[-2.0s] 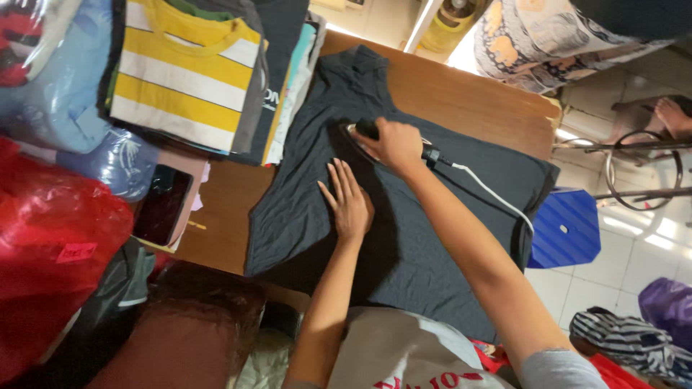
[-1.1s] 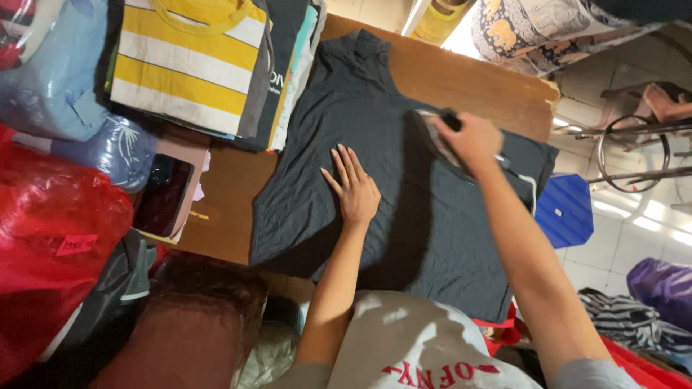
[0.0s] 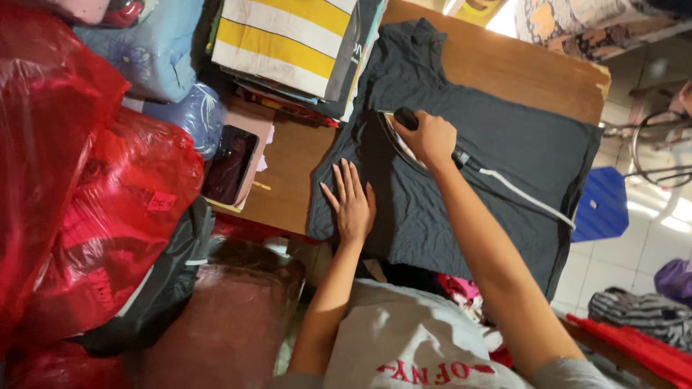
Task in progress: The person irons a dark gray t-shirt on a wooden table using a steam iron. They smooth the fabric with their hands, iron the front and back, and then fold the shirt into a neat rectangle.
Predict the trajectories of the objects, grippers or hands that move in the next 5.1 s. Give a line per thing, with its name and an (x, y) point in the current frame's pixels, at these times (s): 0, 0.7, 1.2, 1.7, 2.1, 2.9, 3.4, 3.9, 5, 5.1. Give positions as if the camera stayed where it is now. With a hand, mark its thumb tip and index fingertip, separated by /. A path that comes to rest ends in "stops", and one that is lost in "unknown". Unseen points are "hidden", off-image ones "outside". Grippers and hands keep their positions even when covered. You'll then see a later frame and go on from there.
steam iron: (419, 143) (456, 227) (457, 232) (447, 228) (397, 203) (372, 231) (418, 261) (516, 287) (465, 206) (476, 206)
left hand: (367, 184)/(348, 163) (365, 188)/(347, 165) (434, 251)/(439, 222) (340, 200)/(329, 175) (313, 207)/(311, 177) (289, 207)/(298, 189) (355, 214)/(352, 186) (361, 211)/(366, 184) (402, 171)/(401, 146) (403, 170)/(399, 145)
right hand: (391, 121)/(414, 125) (433, 205)/(457, 217) (434, 215)/(456, 217) (417, 217)/(439, 214) (365, 188)/(393, 191) (334, 234)/(361, 228) (381, 265)/(403, 253) (482, 277)/(506, 277) (429, 202)/(451, 203) (438, 196)/(461, 200)

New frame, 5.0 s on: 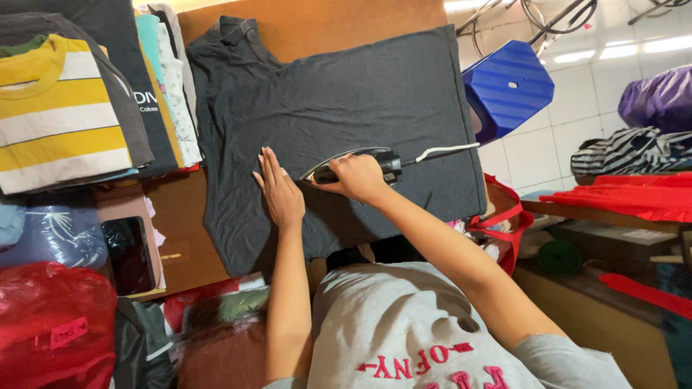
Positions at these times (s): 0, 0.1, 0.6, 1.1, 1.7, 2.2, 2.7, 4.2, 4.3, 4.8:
steam iron: (353, 169) (363, 162) (426, 118) (344, 117) (390, 89) (363, 92) (440, 63) outside outside outside
right hand: (317, 184)/(341, 172) (324, 174)/(350, 163) (389, 118)/(413, 113) (307, 123)/(333, 118) (352, 92)/(379, 88) (326, 85)/(352, 84) (405, 48)/(435, 49) (374, 36)/(375, 19) (374, 37)/(374, 20) (378, 91)/(385, 56)

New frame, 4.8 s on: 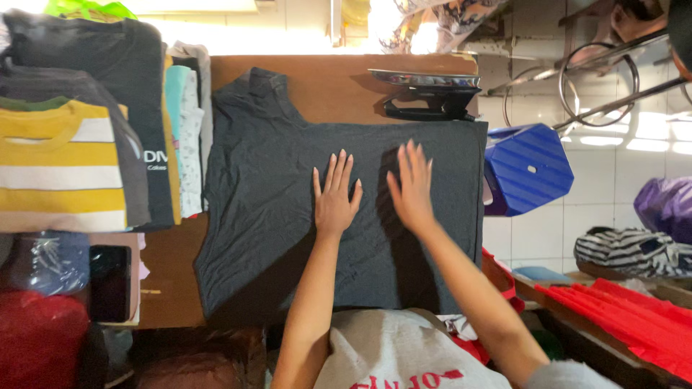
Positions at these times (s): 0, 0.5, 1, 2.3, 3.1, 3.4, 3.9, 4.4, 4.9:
dark gray t-shirt: (344, 214) (344, 214) (344, 214) (331, 235) (338, 224) (331, 226) (334, 218) (323, 225) (347, 216)
left hand: (359, 183)/(349, 156) (319, 234)/(317, 214) (248, 286)/(229, 268) (183, 329)/(187, 322) (198, 293)/(191, 291) (196, 290)/(184, 286) (181, 285)/(163, 280) (183, 292)/(163, 285) (293, 286)/(306, 275)
right hand: (390, 177)/(403, 149) (386, 236)/(391, 212) (386, 237)/(389, 213) (307, 324)/(293, 311) (304, 270)/(303, 261) (283, 307)/(254, 282) (262, 220)/(269, 212) (247, 227)/(243, 207) (389, 325)/(397, 308)

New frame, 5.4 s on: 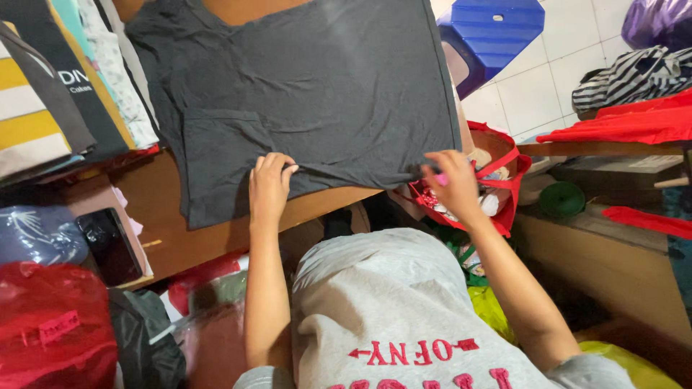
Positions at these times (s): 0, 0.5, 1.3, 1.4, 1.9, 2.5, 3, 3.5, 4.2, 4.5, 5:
dark gray t-shirt: (311, 99) (303, 96) (292, 101) (291, 106) (314, 92) (317, 101) (309, 108) (314, 105) (313, 99) stops
left hand: (296, 166)/(290, 164) (284, 159)/(281, 157) (269, 183)/(251, 167) (248, 205)/(226, 194) (199, 212)/(173, 214) (243, 203)/(233, 198) (349, 165)/(347, 149) (371, 165)/(359, 134) (325, 186)/(313, 162) (265, 210)/(244, 192) (231, 222)/(197, 215)
right hand: (425, 168)/(428, 156) (399, 179)/(395, 159) (434, 121)/(446, 116) (437, 115)/(444, 117) (454, 114)/(461, 104) (460, 113)/(479, 99) (456, 110)/(472, 106) (458, 103)/(473, 78) (384, 146)/(383, 114) (321, 181)/(305, 155) (319, 182)/(303, 158)

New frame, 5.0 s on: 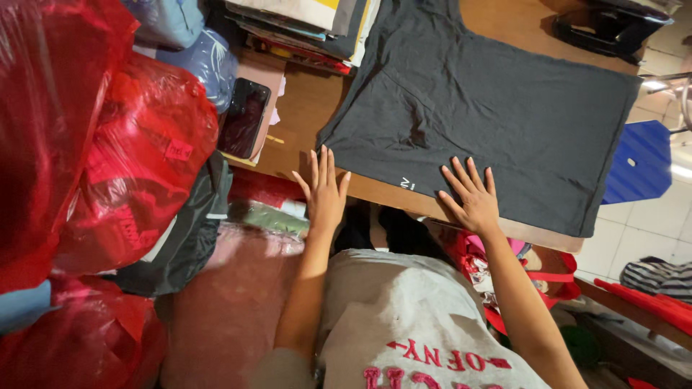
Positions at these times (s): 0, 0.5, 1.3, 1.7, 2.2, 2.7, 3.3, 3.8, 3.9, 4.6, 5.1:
dark gray t-shirt: (481, 124) (477, 123) (478, 113) (476, 103) (480, 111) (484, 118) (482, 127) (477, 124) (476, 125) (472, 126) (477, 130)
left hand: (348, 175)/(329, 151) (378, 140)/(358, 113) (382, 130)/(358, 103) (382, 130)/(364, 104) (383, 130)/(360, 104) (360, 135)/(348, 113) (340, 133)/(339, 115) (326, 142)/(331, 134) (325, 144)/(330, 134) (353, 152)/(354, 123) (374, 153)/(352, 119)
right hand: (442, 195)/(444, 168) (428, 126)/(441, 119) (401, 82)/(407, 63) (385, 56)/(389, 43) (406, 98)/(421, 85) (401, 145)/(382, 131) (406, 151)/(398, 144) (410, 162)/(403, 158) (408, 161)/(404, 157) (400, 172)/(392, 152) (391, 184)/(385, 157)

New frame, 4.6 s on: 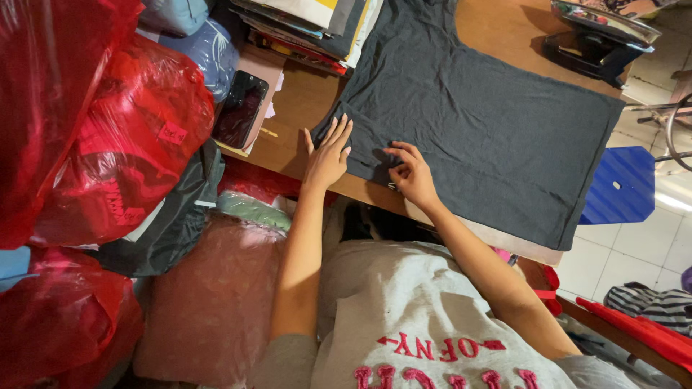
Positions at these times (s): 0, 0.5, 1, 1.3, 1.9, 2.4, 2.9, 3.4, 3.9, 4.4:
dark gray t-shirt: (465, 132) (469, 136) (469, 136) (469, 136) (469, 136) (469, 136) (466, 126) (468, 116) (464, 122) (470, 104)
left hand: (348, 150)/(351, 121) (369, 152)/(349, 116) (374, 152)/(350, 117) (390, 157)/(363, 120) (389, 157)/(368, 121) (389, 130)/(368, 99) (392, 103)/(378, 73) (395, 76)/(391, 54) (415, 31)/(409, 19) outside
right hand: (392, 172)/(386, 152) (383, 184)/(379, 156) (457, 187)/(475, 162) (500, 203)/(535, 188) (479, 186)/(512, 165) (467, 142)/(490, 118) (439, 40)/(443, 11) (439, 47)/(438, 38) (432, 66)/(434, 55) (449, 28)/(461, 17)

